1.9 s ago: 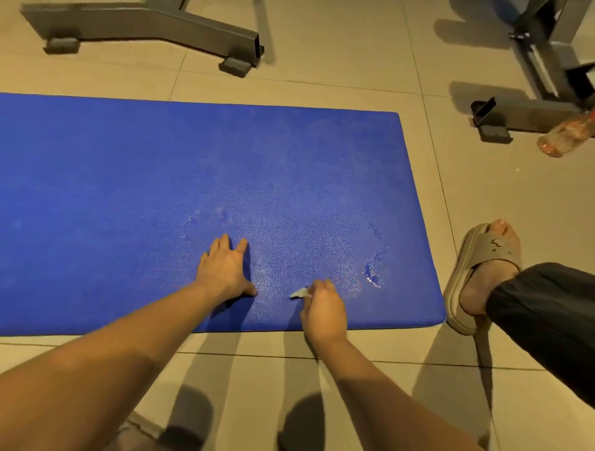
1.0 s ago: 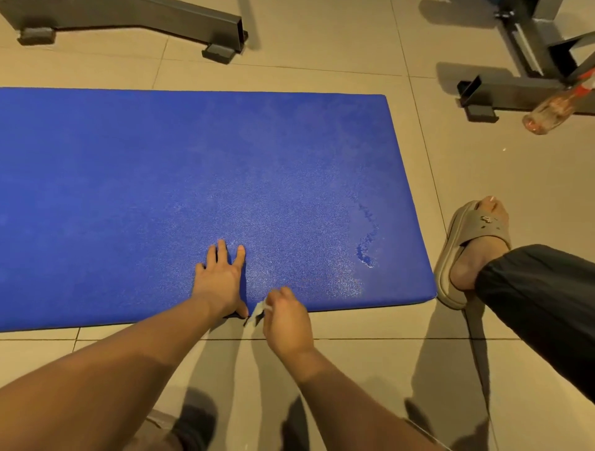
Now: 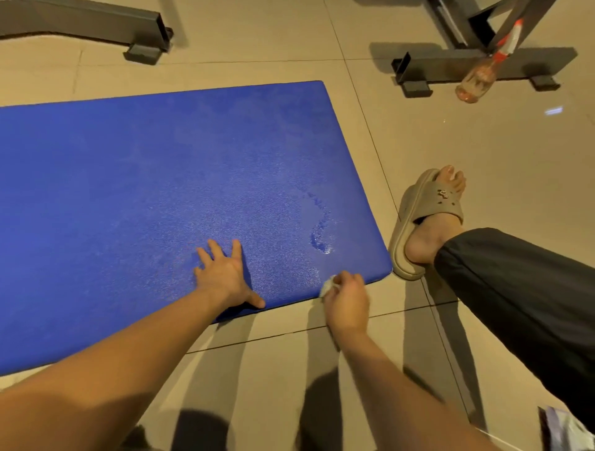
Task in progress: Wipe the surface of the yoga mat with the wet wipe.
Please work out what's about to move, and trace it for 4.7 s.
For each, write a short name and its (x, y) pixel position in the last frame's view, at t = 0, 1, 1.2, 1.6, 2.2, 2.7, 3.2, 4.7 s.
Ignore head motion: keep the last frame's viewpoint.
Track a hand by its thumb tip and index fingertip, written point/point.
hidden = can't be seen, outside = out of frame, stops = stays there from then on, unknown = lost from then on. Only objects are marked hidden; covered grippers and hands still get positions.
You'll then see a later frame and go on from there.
white wet wipe: (328, 286) (359, 260) (302, 265) (366, 242) (352, 229) (296, 234) (302, 213) (280, 209)
right hand: (335, 286)/(334, 285) (368, 264)/(367, 262) (315, 266)/(313, 266) (375, 243)/(375, 243) (361, 229)/(360, 231) (309, 236)/(308, 234) (309, 221)/(310, 220) (295, 211)/(291, 213)

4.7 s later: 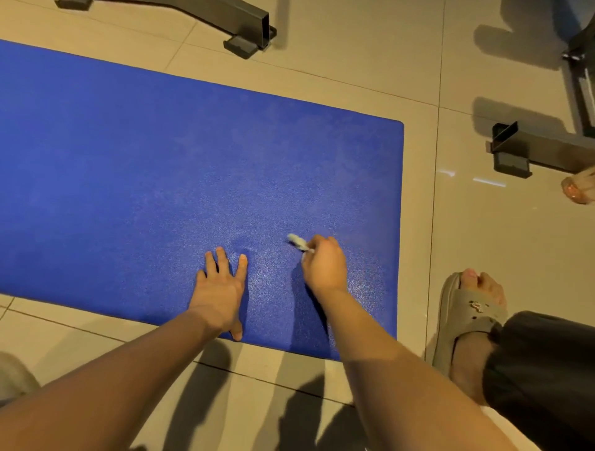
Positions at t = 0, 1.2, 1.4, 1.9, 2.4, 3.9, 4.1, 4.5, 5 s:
white wet wipe: (299, 243) (315, 222) (321, 220) (307, 244) (360, 229) (385, 273) (393, 241) (390, 243) (408, 255)
left hand: (244, 335)/(240, 253) (307, 311)/(266, 238) (304, 311)/(265, 237) (307, 310)/(264, 235) (306, 312)/(265, 235) (307, 310)/(274, 241) (304, 311)/(283, 251) stops
right hand: (314, 251)/(309, 251) (326, 234)/(324, 228) (332, 230)/(332, 222) (324, 250)/(320, 245) (371, 236)/(370, 235) (403, 279)/(395, 276) (391, 238)/(400, 252) (389, 242)/(395, 248) (418, 249)/(408, 248)

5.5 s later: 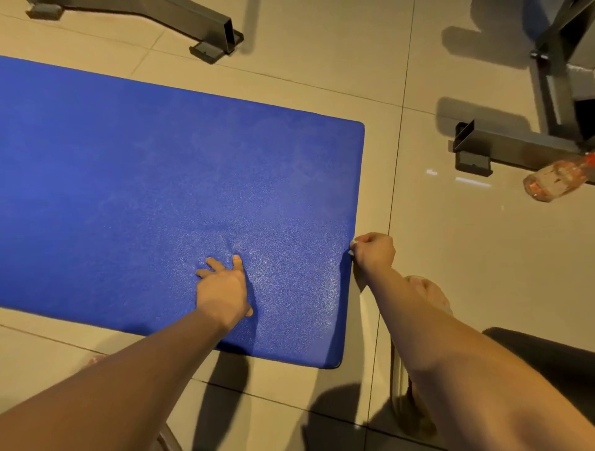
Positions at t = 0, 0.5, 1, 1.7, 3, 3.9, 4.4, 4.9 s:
white wet wipe: (352, 247) (348, 235) (348, 252) (336, 316) (341, 340) (315, 336) (296, 345) (313, 349)
right hand: (356, 248)/(353, 245) (351, 234)/(348, 236) (352, 251)/(351, 250) (343, 313)/(340, 323) (347, 341)/(347, 339) (326, 335)/(324, 335) (302, 356)/(300, 353) (316, 358)/(314, 368)

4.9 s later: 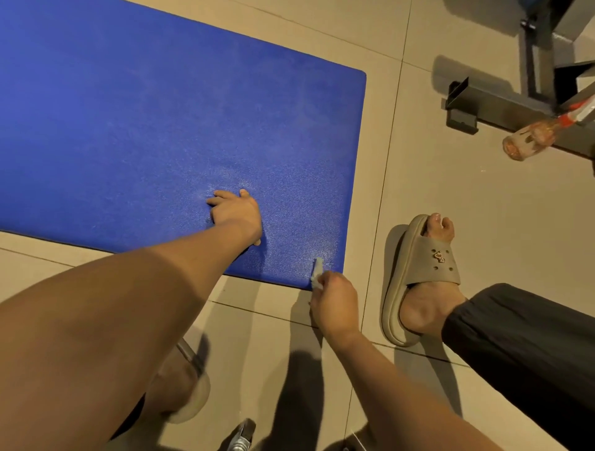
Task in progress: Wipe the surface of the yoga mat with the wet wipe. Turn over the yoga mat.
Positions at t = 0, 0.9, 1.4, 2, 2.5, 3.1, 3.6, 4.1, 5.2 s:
blue yoga mat: (153, 130) (153, 130) (153, 130) (153, 130) (153, 130) (153, 130) (153, 130) (121, 134) outside
white wet wipe: (318, 273) (308, 274) (275, 270) (230, 268) (213, 273) (314, 287) (340, 260) (342, 232) hidden
left hand: (260, 241)/(240, 186) (246, 250)/(239, 195) (237, 252)/(234, 198) (228, 236)/(225, 196) (233, 235)/(229, 199) (235, 235)/(230, 200) (265, 292)/(263, 220) (252, 275)/(262, 231) unknown
right hand: (321, 280)/(319, 289) (310, 288)/(311, 284) (281, 274)/(284, 271) (235, 267)/(235, 269) (224, 270)/(225, 267) (316, 278)/(320, 280) (346, 247)/(348, 250) (340, 244)/(333, 233) unknown

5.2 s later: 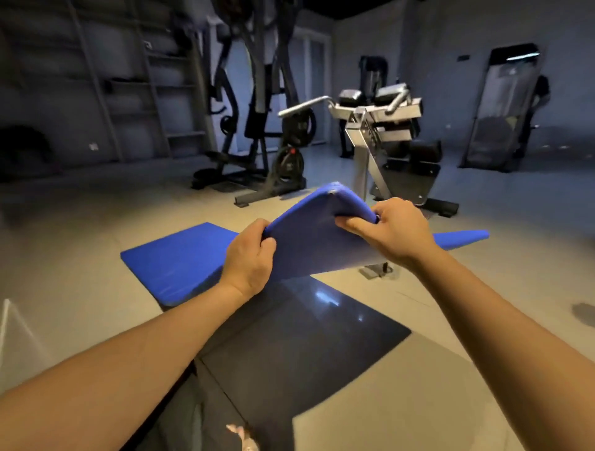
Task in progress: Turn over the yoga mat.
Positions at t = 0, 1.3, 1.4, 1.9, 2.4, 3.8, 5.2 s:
blue yoga mat: (270, 251) (287, 240) (284, 243) (266, 223) (254, 270) (267, 288) (284, 310)
left hand: (272, 237)/(271, 244) (386, 108)/(336, 129) (381, 111)/(338, 132) (345, 192)/(315, 157) (346, 265)/(321, 265) (295, 368)/(286, 374) (321, 431)/(315, 430)
right hand: (339, 217)/(384, 234) (390, 225)/(397, 251) (381, 228)/(380, 242) (391, 228)/(391, 247) (358, 241)/(369, 247) (391, 289)/(397, 297) outside

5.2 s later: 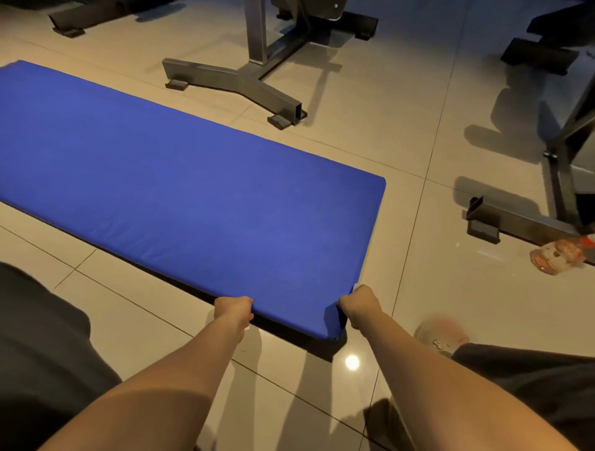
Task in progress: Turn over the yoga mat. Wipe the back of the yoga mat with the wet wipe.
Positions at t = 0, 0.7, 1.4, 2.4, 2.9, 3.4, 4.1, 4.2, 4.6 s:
blue yoga mat: (172, 191) (231, 192) stops
white wet wipe: (357, 287) (319, 250) (345, 285) (357, 263) (361, 255) (350, 285) (354, 275) (357, 265) (346, 270)
left hand: (248, 306)/(242, 305) (327, 247)/(320, 233) (310, 287)/(302, 290) (279, 298)/(270, 246) stops
right hand: (344, 301)/(347, 298) (323, 210)/(304, 246) (342, 290)/(350, 294) (359, 258)/(359, 264) (363, 252)/(368, 252) (352, 282)/(353, 287) (354, 273)/(358, 278) (358, 262)/(362, 266) (345, 268)/(350, 274)

